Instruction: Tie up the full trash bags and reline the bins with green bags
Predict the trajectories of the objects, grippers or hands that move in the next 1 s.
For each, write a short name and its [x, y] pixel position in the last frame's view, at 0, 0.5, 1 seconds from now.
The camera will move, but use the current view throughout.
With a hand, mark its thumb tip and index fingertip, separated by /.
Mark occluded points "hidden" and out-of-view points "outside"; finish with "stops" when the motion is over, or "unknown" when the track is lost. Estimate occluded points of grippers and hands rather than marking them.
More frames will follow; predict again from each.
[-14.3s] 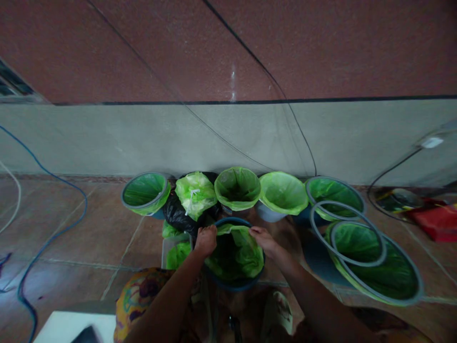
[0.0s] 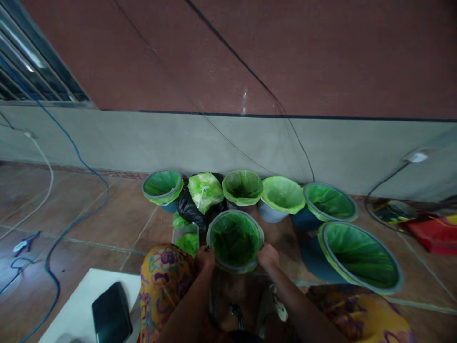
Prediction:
right hand: [260, 251]/[260, 253] [258, 251]/[258, 254] [260, 243]/[262, 244]

